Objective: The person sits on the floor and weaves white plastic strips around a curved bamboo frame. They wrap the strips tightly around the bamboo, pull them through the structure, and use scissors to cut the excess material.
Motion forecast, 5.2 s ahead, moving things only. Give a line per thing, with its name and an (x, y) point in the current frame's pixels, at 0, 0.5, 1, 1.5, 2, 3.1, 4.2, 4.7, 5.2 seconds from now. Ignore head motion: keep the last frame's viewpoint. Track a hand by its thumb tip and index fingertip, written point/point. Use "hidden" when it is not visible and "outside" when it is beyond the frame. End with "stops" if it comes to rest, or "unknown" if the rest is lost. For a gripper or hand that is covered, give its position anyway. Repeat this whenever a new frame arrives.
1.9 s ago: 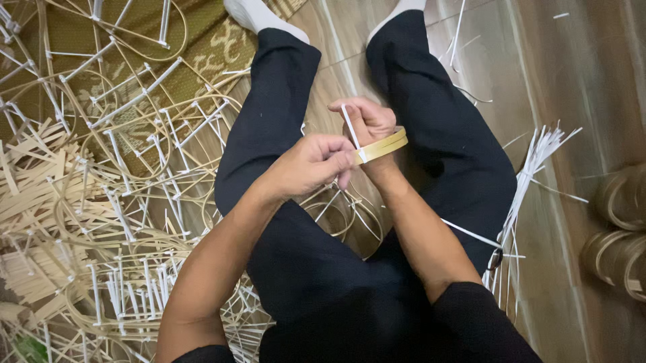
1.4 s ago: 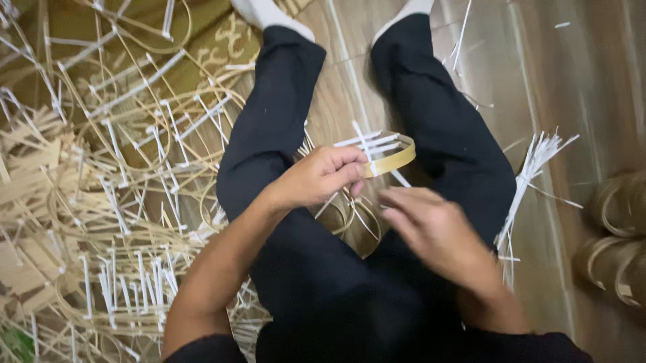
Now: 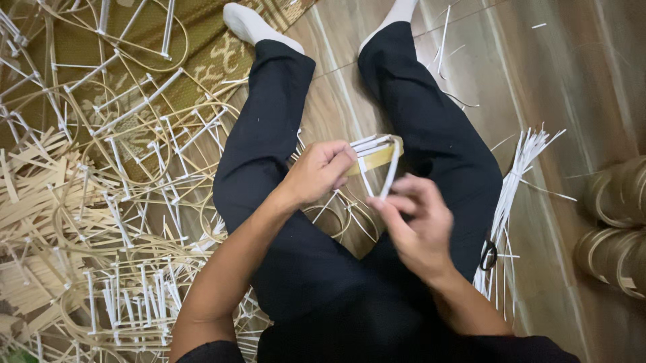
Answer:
curved bamboo frame with white crossbars: (365, 157) (372, 150) (374, 143) (369, 147) (370, 155) (379, 152) (371, 144) (371, 151) (371, 145)
white plastic weaving strip: (390, 176) (389, 157) (435, 161) (417, 141) (349, 137) (388, 159) (364, 169) (349, 136) (346, 129)
right hand: (380, 202)/(395, 183) (370, 182)/(382, 174) (387, 250)/(383, 230) (369, 179)/(361, 188) (347, 112)/(341, 113) (377, 198)/(393, 184) (364, 178)/(356, 183) (347, 119)/(337, 123) (376, 178)/(373, 163)

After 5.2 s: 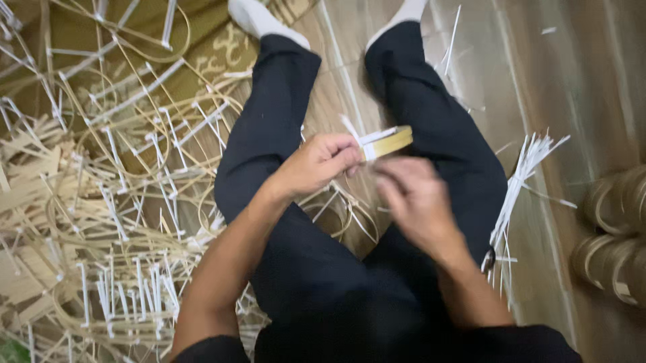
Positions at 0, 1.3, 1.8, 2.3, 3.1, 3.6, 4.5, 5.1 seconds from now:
curved bamboo frame with white crossbars: (376, 146) hidden (377, 136) (374, 138) (370, 139) (364, 141) (365, 136) (368, 134)
white plastic weaving strip: (350, 128) (342, 106) (380, 118) (375, 226) (381, 232) (341, 134) (343, 127) (418, 63)
left hand: (359, 153)/(363, 164) (354, 145)/(357, 160) (359, 143)/(348, 161) (362, 144)/(347, 162) (353, 152)/(356, 164) (348, 149)/(348, 163) (354, 154)/(361, 163) (352, 140)/(362, 151)
right hand: (380, 181)/(378, 165) (360, 145)/(373, 105) (367, 177)/(380, 167) (460, 263)/(450, 235) (357, 151)/(352, 154) (335, 120)/(329, 121) (338, 136)/(336, 102) (398, 141)/(398, 111)

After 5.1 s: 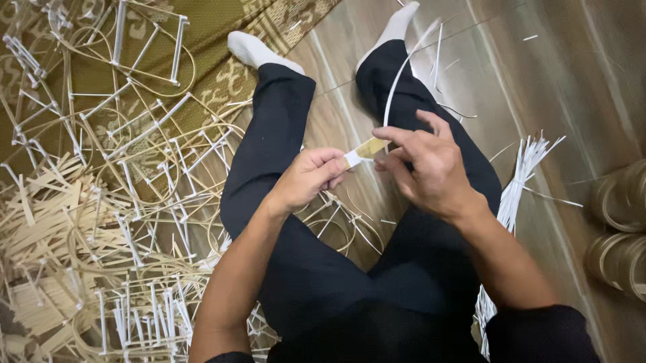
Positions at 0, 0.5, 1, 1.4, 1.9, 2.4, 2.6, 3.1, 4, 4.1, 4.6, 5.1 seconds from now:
curved bamboo frame with white crossbars: (358, 154) (361, 152) (359, 162) (370, 174) (372, 173) (375, 171) (371, 171) (367, 162) (363, 170) stops
white plastic weaving strip: (393, 91) (393, 108) (417, 120) (444, 130) (382, 133) (426, 94) (402, 119) (444, 138) (403, 163) (408, 146) (400, 221) (387, 244)
left hand: (344, 161)/(354, 170) (351, 163)/(355, 145) (355, 171)/(350, 160) (367, 180)/(362, 167) (371, 180)/(364, 166) (366, 179)/(363, 166) (367, 180)/(364, 166) (362, 173)/(362, 156) (347, 173)/(348, 184) (348, 173)/(350, 182) (349, 183)/(344, 169) (351, 186)/(345, 170)
right hand: (384, 158)/(380, 132) (373, 159)/(377, 156) (441, 184)/(454, 156) (362, 136)/(363, 133) (366, 148)/(362, 119) (394, 179)/(482, 95) (367, 176)/(409, 114) (369, 184)/(381, 171) (345, 210)/(347, 201) (343, 205)/(345, 199) (351, 189)/(352, 180) (406, 256)/(390, 212)

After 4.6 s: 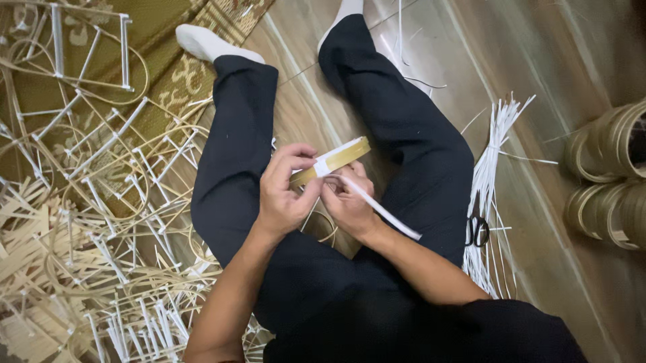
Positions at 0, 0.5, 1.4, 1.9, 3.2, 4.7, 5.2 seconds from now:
curved bamboo frame with white crossbars: (329, 162) (327, 164) (326, 176) (323, 175) (261, 254) (280, 276) (281, 260)
white plastic weaving strip: (376, 207) (362, 234) (286, 98) (333, 120) (322, 200) (367, 267) (374, 285)
left hand: (319, 176)/(311, 162) (321, 178)/(312, 163) (329, 183)/(308, 171) (323, 178)/(311, 168) (256, 258)/(233, 250) (296, 275)/(276, 262) (282, 265)/(267, 252)
right hand: (323, 180)/(323, 172) (383, 244)/(361, 201) (306, 146)/(299, 111) (345, 200)/(347, 170) (367, 224)/(355, 217) (296, 248)/(301, 237) (306, 276)/(309, 284)

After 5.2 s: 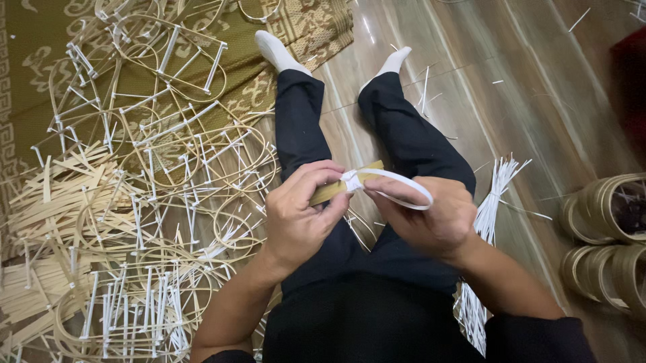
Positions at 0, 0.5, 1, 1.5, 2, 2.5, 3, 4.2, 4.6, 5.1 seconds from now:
curved bamboo frame with white crossbars: (348, 183) (349, 180) (352, 183) (349, 181) (339, 189) (324, 204) (343, 207) (333, 200) (326, 187) (323, 186)
white plastic weaving strip: (419, 190) (423, 204) (425, 205) (416, 209) (380, 245) (373, 256) (375, 131) (441, 254) (454, 244) (428, 256)
left hand: (347, 188)/(341, 173) (348, 189)/(341, 174) (354, 191)/(347, 176) (349, 190)/(342, 175) (335, 200)/(331, 182) (338, 213)/(332, 191) (335, 217)/(329, 199) (328, 206)/(323, 187) (304, 187)/(313, 171) (297, 188)/(308, 170)
right hand: (367, 191)/(376, 181) (370, 190)/(371, 180) (367, 191)/(371, 181) (366, 198)/(387, 185) (367, 200)/(379, 160) (338, 193)/(336, 176) (423, 76)/(420, 65) (358, 218)/(374, 180) (349, 208)/(365, 180) (344, 214)/(350, 188)

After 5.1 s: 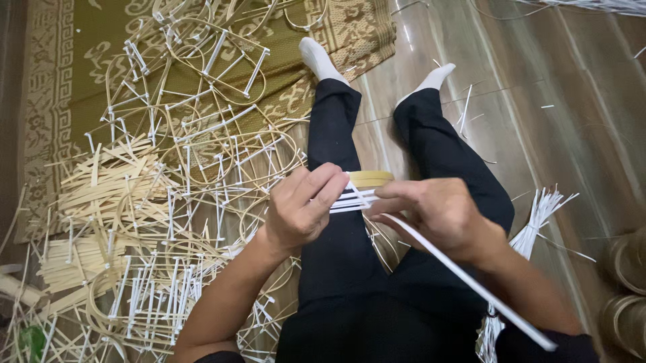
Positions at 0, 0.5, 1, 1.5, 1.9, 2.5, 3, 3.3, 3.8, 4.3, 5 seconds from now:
curved bamboo frame with white crossbars: (356, 189) (355, 188) (352, 182) (358, 185) (357, 188) (355, 189) (347, 193) (339, 186) (336, 188) (330, 193) (321, 198)
white plastic weaving strip: (459, 272) (424, 202) (385, 267) (392, 243) (399, 221) (408, 190) (327, 271) (329, 224) (336, 220) (324, 232) (325, 239)
left hand: (331, 188)/(344, 171) (343, 193)/(348, 176) (356, 185)/(347, 167) (363, 192)/(353, 170) (366, 192)/(354, 167) (348, 199)/(352, 191) (351, 236)/(345, 227) (320, 256)/(320, 251) (344, 201)/(336, 197) (335, 209)/(327, 203) (321, 232)/(320, 215)
right hand: (374, 219)/(384, 193) (362, 204)/(378, 181) (380, 236)/(372, 186) (364, 159)/(351, 138) (353, 169)/(366, 136) (376, 208)/(401, 147) (366, 196)/(370, 155) (360, 183)/(365, 143) (354, 192)/(358, 157) (346, 199)/(350, 165) (337, 206)/(341, 173)

